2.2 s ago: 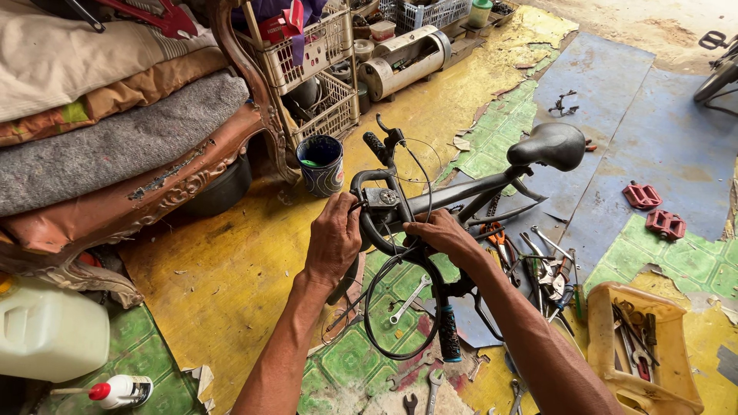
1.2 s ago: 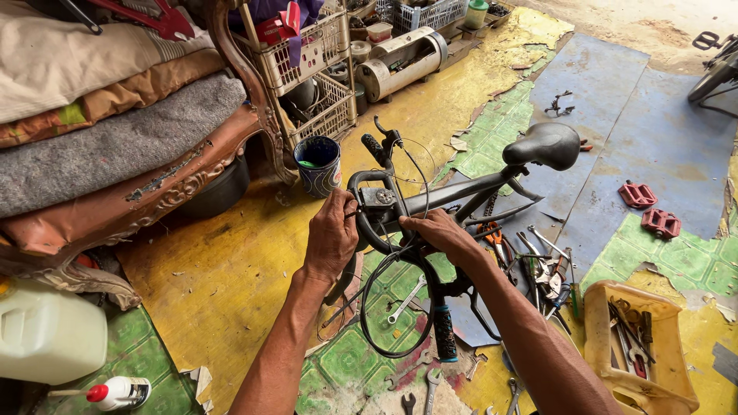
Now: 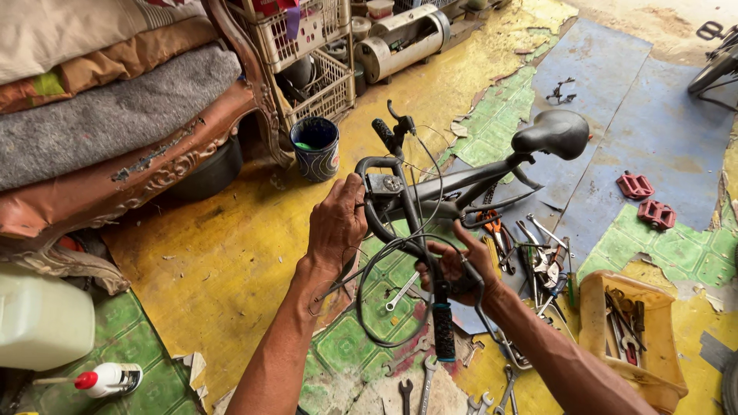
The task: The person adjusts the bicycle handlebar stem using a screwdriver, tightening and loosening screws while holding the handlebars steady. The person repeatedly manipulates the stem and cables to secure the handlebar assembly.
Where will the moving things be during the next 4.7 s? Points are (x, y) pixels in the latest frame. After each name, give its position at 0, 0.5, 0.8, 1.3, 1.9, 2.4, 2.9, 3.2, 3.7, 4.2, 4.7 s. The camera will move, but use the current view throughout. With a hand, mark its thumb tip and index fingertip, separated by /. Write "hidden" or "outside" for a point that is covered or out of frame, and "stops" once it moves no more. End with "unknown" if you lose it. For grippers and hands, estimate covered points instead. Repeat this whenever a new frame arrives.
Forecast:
left hand: (362, 194)/(360, 182) (363, 193)/(361, 185) (364, 191)/(360, 186) (361, 188)/(355, 184) (360, 191)/(353, 185) (361, 185)/(354, 170) (364, 185)/(356, 188) (362, 179)/(351, 195) (367, 184)/(355, 191) (363, 181)/(353, 192) (362, 175)/(355, 194)
right hand: (456, 218)/(416, 246) (449, 214)/(427, 246) (447, 214)/(423, 245) (439, 215)/(424, 239) (437, 271)/(417, 238) (438, 246)/(416, 238) (447, 219)/(423, 241) (445, 221)/(427, 245) (441, 223)/(429, 250) (439, 225)/(431, 254) (436, 228)/(434, 249)

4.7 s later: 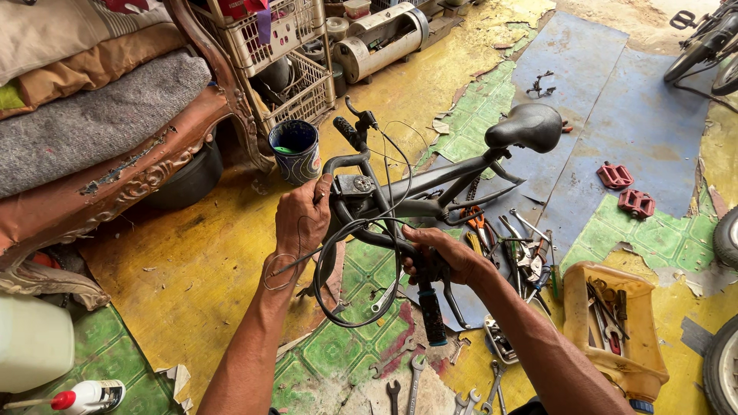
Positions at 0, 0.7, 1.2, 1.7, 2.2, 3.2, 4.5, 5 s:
thin metal hex key: hidden hidden hidden hidden hidden (261, 254) (246, 259) (307, 184)
left hand: (329, 178)/(324, 197) (332, 184)/(322, 200) (329, 178)/(321, 201) (328, 178)/(319, 203) (323, 178)/(322, 201) (280, 250)/(273, 249) (258, 252)/(261, 260) (321, 182)/(320, 176)
right hand: (407, 228)/(408, 250) (407, 228)/(407, 249) (407, 228)/(407, 248) (407, 228)/(408, 249) (406, 229)/(406, 248) (408, 232)/(408, 248) (400, 234)/(400, 247) (397, 234)/(396, 240)

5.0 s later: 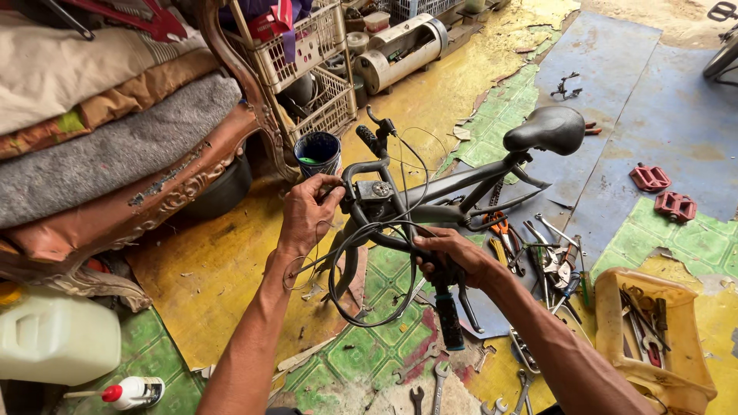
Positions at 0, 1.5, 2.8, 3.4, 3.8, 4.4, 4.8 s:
right hand: (416, 239)/(415, 244) (423, 239)/(417, 241) (423, 240)/(408, 229) stops

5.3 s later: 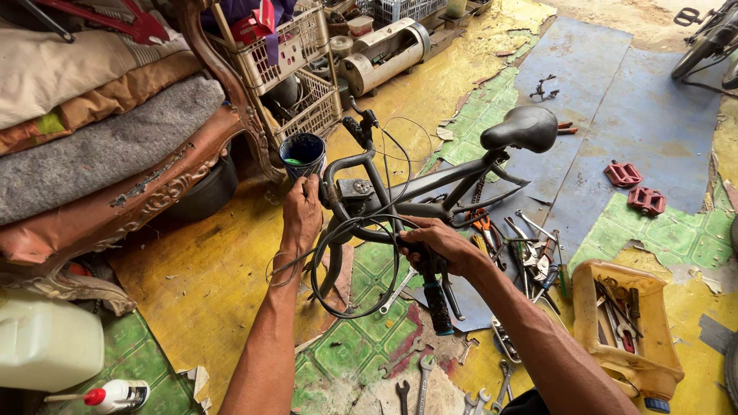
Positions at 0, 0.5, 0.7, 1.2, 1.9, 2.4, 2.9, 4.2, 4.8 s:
black handlebar with brake levers and cables: (383, 202) (386, 196) (395, 183) (474, 150) outside (609, 281) (525, 286) (442, 329) (442, 329)
black bicycle frame with saddle: (428, 180) (428, 180) (429, 183) (413, 189) (410, 186) (416, 181) (409, 181) stops
right hand: (402, 234)/(387, 227) (406, 233)/(388, 215) (413, 222)/(398, 203) (485, 199)/(472, 172) (731, 273)/(725, 247) (595, 319)/(604, 301) (512, 314)/(512, 309) (325, 196)/(318, 162) (327, 203)/(329, 172)

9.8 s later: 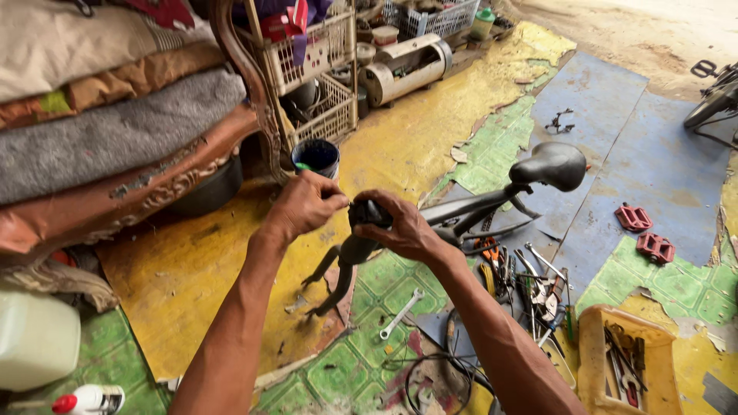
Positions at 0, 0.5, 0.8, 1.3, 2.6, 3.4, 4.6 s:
thin metal hex key: (340, 201) (332, 201) (328, 201) (329, 212) (327, 204) (327, 202) (328, 208)
black bicycle frame with saddle: (447, 210) (443, 199) (439, 171) (440, 167) (453, 190) (436, 181) (442, 182)
left hand: (345, 200)/(343, 200) (337, 196)/(333, 196) (307, 172)/(312, 204) (310, 193)/(319, 209) (312, 200)/(315, 211) (311, 200)/(312, 199) (306, 209)/(308, 210)
right hand: (356, 230)/(358, 200) (354, 229)/(350, 200) (356, 220)/(349, 187) (356, 219)/(350, 182) (359, 224)/(359, 193) (354, 223)/(352, 193) (353, 224)/(351, 192)

